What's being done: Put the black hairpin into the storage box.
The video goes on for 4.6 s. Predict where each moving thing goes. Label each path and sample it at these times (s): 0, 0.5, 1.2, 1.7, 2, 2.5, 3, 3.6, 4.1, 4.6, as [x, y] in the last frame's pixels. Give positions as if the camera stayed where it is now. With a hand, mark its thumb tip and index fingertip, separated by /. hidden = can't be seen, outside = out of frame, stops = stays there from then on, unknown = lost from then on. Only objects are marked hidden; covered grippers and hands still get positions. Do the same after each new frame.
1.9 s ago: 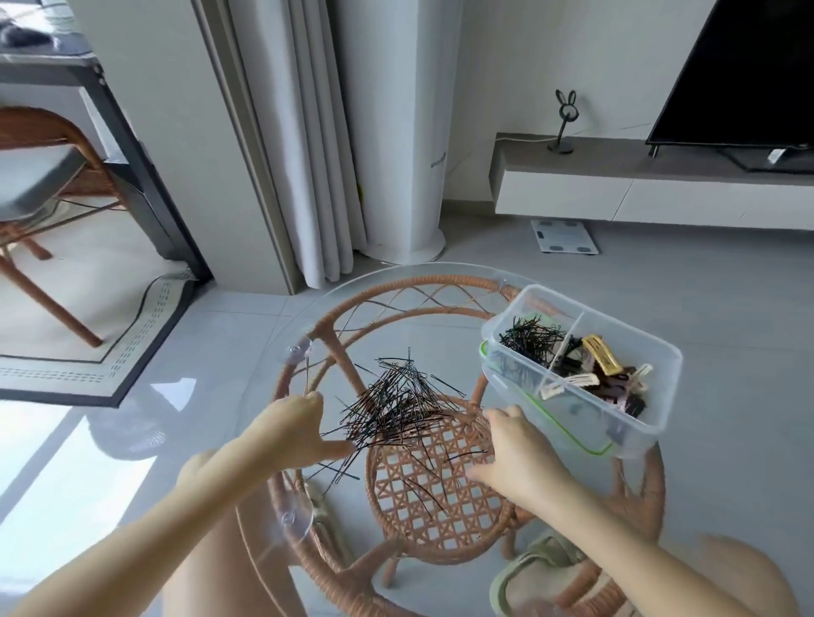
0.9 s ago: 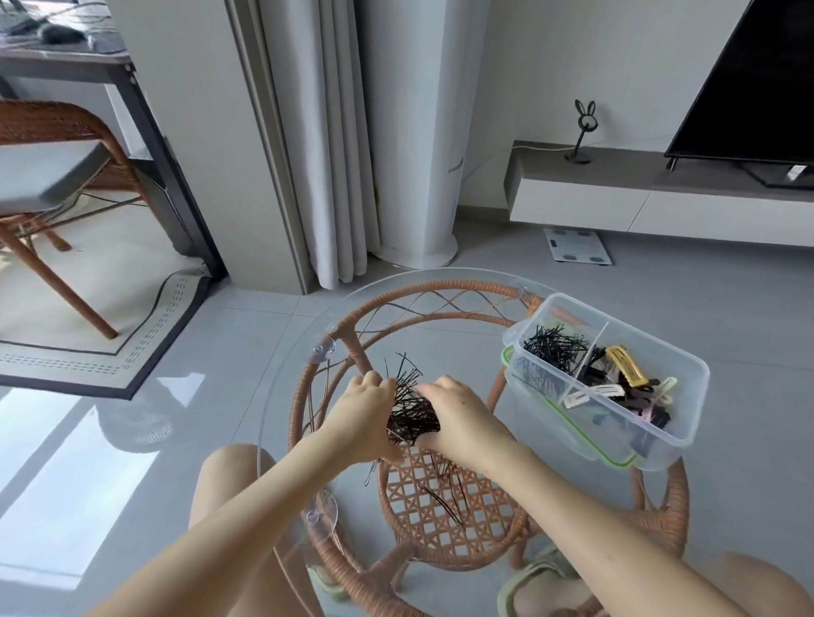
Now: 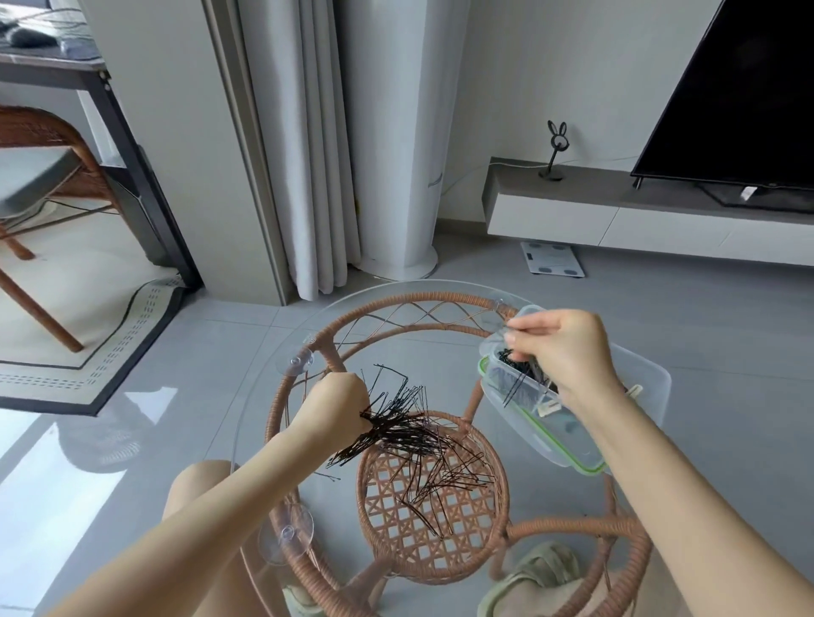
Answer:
bunch of black hairpins: [398, 427] [397, 420] [480, 421] [480, 421] [480, 421] [417, 438] [401, 439] [416, 443] [403, 436] [410, 440]
left hand: [368, 416]/[352, 416] [370, 390]/[365, 398] [510, 323]/[519, 328] [516, 324]/[504, 333] [417, 370]/[408, 361] [399, 398]/[414, 413] [348, 400]/[355, 387] [405, 474]/[384, 394] [398, 455]/[392, 419] [402, 440]/[392, 415]
right hand: [506, 338]/[506, 326] [537, 333]/[546, 335] [592, 300]/[586, 323] [560, 348]/[552, 345] [462, 543]/[460, 420] [392, 448]/[419, 383] [394, 377]/[382, 368] [426, 501]/[438, 398] [426, 445]/[421, 435] [471, 405]/[462, 386]

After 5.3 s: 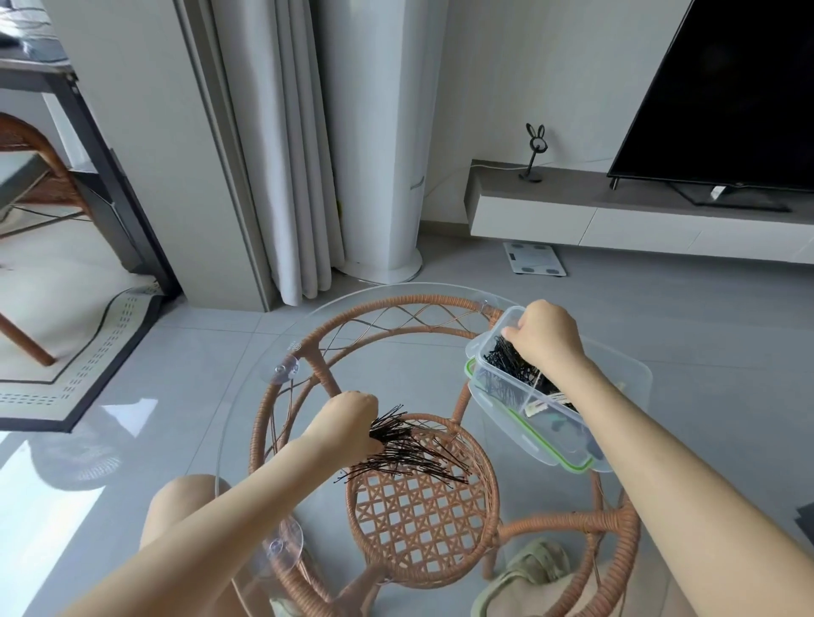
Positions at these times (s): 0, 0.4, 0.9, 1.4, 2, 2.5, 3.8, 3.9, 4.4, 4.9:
bunch of black hairpins: [401, 448] [396, 453] [369, 444] [368, 446] [368, 446] [368, 446] [401, 460] [404, 463] [380, 465] [365, 472]
left hand: [380, 436]/[367, 415] [381, 431]/[370, 418] [368, 399]/[360, 407] [373, 380]/[366, 393] [467, 338]/[459, 351] [514, 333]/[510, 334] [384, 425]/[399, 429] [390, 435]/[405, 438] [378, 470]/[367, 420] [374, 500]/[367, 425]
right hand: [508, 327]/[525, 338] [432, 488]/[468, 425] [417, 440]/[412, 449] [455, 424]/[451, 420] [539, 336]/[531, 364] [576, 356]/[565, 377] [422, 449]/[407, 428] [424, 471]/[428, 428] [405, 475]/[404, 443] [395, 452]/[397, 450]

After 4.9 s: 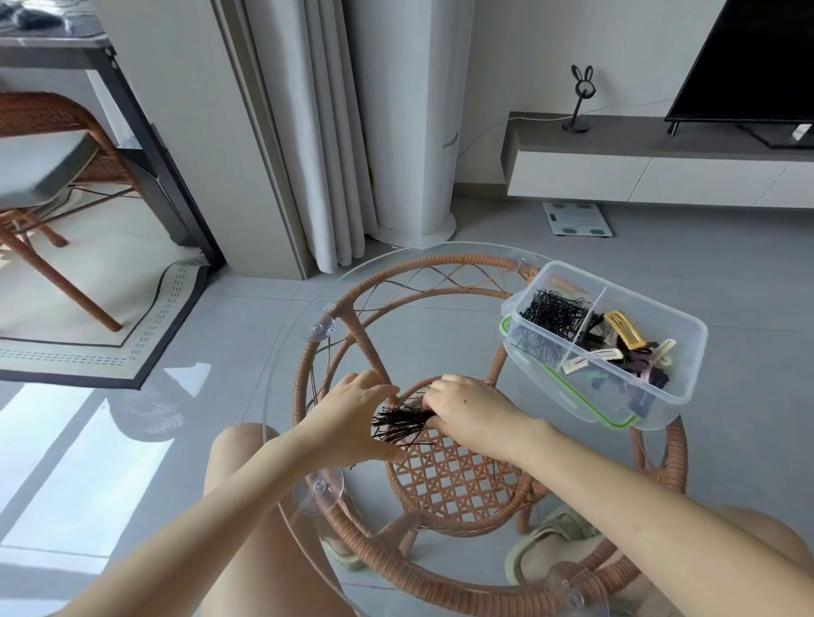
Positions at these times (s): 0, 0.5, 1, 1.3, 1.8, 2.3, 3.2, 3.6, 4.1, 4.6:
bunch of black hairpins: [401, 422] [421, 426] [447, 421] [441, 420] [418, 428] [418, 428] [413, 427] [404, 430] [397, 439] [386, 436]
left hand: [410, 448]/[402, 379] [420, 440]/[406, 379] [412, 399]/[421, 398] [411, 398]/[413, 408] [463, 309]/[451, 317] [567, 279]/[560, 277] [350, 409]/[362, 403] [354, 426]/[368, 376] [354, 416]/[387, 382] [366, 450]/[394, 399]
right hand: [429, 405]/[432, 404] [468, 377]/[469, 378] [569, 309]/[585, 315] [543, 303]/[558, 295] [611, 276]/[611, 299] [629, 316]/[622, 336] [442, 433]/[451, 414] [469, 374]/[474, 368] [412, 410]/[417, 379] [379, 445]/[404, 410]

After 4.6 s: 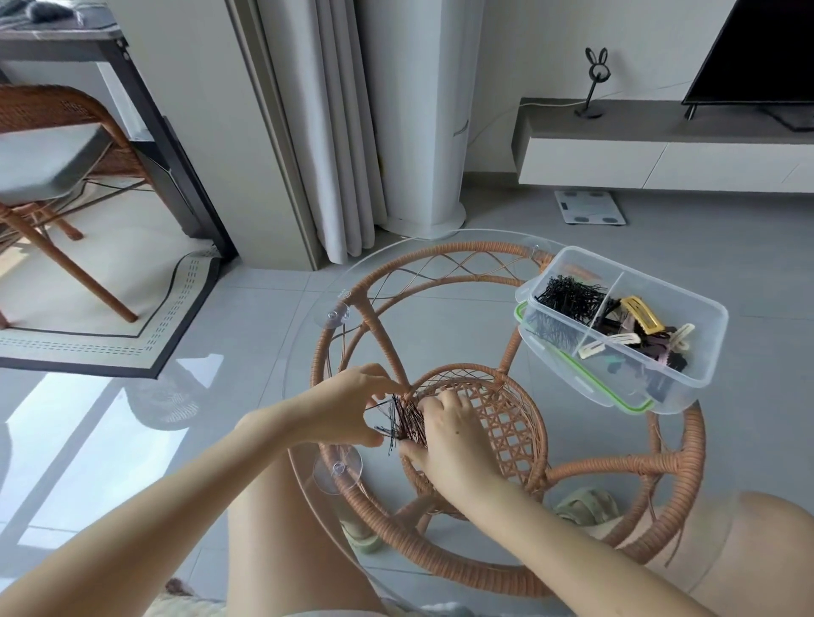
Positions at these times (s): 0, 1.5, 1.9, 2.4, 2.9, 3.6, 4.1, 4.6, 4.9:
bunch of black hairpins: [403, 420] [449, 424] [409, 405] [382, 395] [468, 316] [412, 435] [412, 429] [412, 424] [426, 422]
left hand: [385, 433]/[411, 384] [415, 393]/[423, 388] [404, 392]/[392, 397] [381, 372]/[386, 377] [468, 312]/[470, 313] [512, 278]/[504, 291] [427, 418]/[440, 405] [431, 472]/[406, 400] [423, 420]/[412, 390]
right hand: [398, 429]/[421, 395] [565, 277]/[590, 287] [444, 453]/[431, 373] [416, 396]/[422, 399] [563, 308]/[559, 330] [551, 323]/[548, 308] [420, 449]/[449, 376] [433, 397]/[423, 360] [448, 440]/[432, 389]

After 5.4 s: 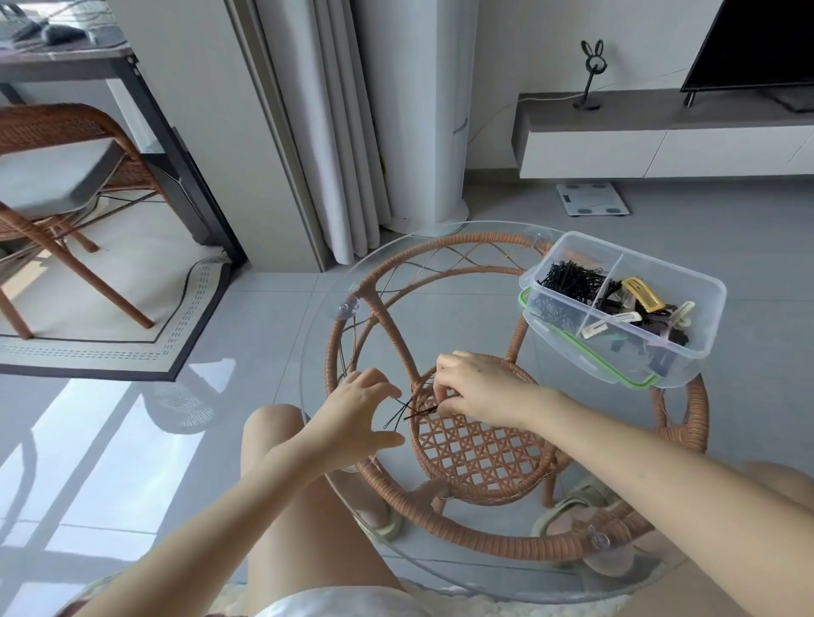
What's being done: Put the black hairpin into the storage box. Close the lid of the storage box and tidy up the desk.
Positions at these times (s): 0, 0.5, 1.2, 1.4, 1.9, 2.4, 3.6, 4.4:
clear plastic storage box: [623, 308] [623, 308] [623, 308] [618, 305] [588, 289] [461, 351] [470, 360] [470, 360]
green-rimmed flower-print lid: [594, 351] [594, 351] [594, 351] [594, 351] [594, 351] [594, 351] [470, 338] [471, 344]
bunch of black hairpins: [412, 410] [421, 395] [569, 265] hidden hidden hidden hidden hidden
left hand: [407, 430]/[404, 386] [387, 404]/[395, 408] [550, 255]/[551, 257] [547, 249]/[541, 250] [485, 256]/[485, 275] [378, 335]/[376, 353] [391, 312]/[384, 332] [390, 321]/[386, 338]
right hand: [432, 401]/[438, 394] [487, 382]/[494, 394] [586, 268]/[586, 279] [686, 270]/[686, 279] [692, 301]/[705, 251] [565, 336]/[581, 304] [509, 267]/[507, 281] [501, 277]/[503, 290]

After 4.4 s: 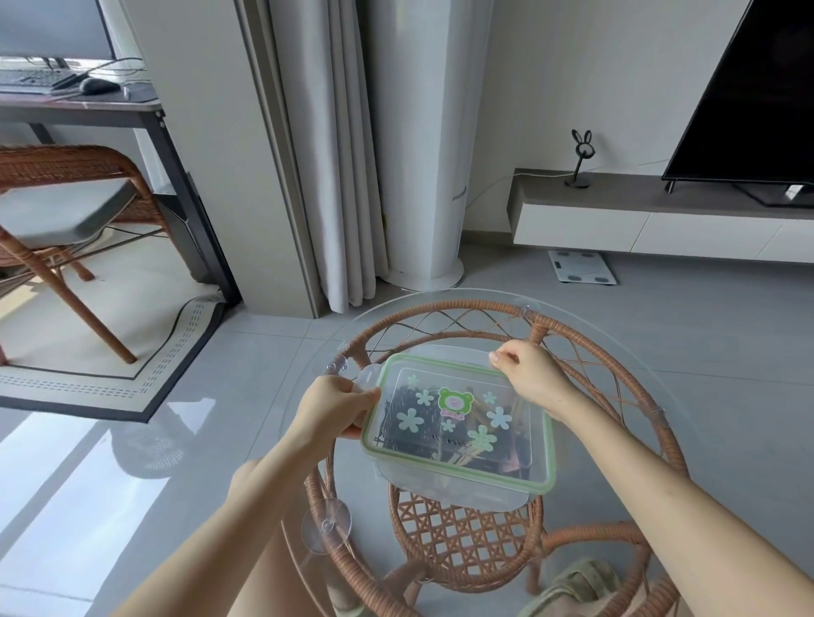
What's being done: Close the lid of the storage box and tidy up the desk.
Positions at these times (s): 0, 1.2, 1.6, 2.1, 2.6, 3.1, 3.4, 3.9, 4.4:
clear plastic storage box: [455, 443] [456, 436] [460, 435] [458, 435] [451, 431] [454, 434] [449, 433] [393, 438] [339, 449]
green-rimmed flower-print lid: [458, 419] [458, 417] [460, 416] [459, 417] [451, 423] [453, 424] [449, 421] [393, 423] [335, 435]
left hand: [378, 390]/[372, 407] [381, 390]/[375, 398] [375, 383]/[366, 408] [382, 379]/[364, 417] [422, 337]/[393, 333] [413, 414]/[386, 474] [400, 402]/[388, 453] [344, 429]/[340, 465] [296, 458]/[293, 456]
right hand: [491, 351]/[492, 363] [531, 401]/[544, 388] [532, 399]/[564, 446] [522, 402]/[528, 455] [513, 439]/[520, 508] [488, 410]/[531, 436] [486, 405]/[529, 438] [420, 443]/[419, 503] [456, 421]/[466, 452]

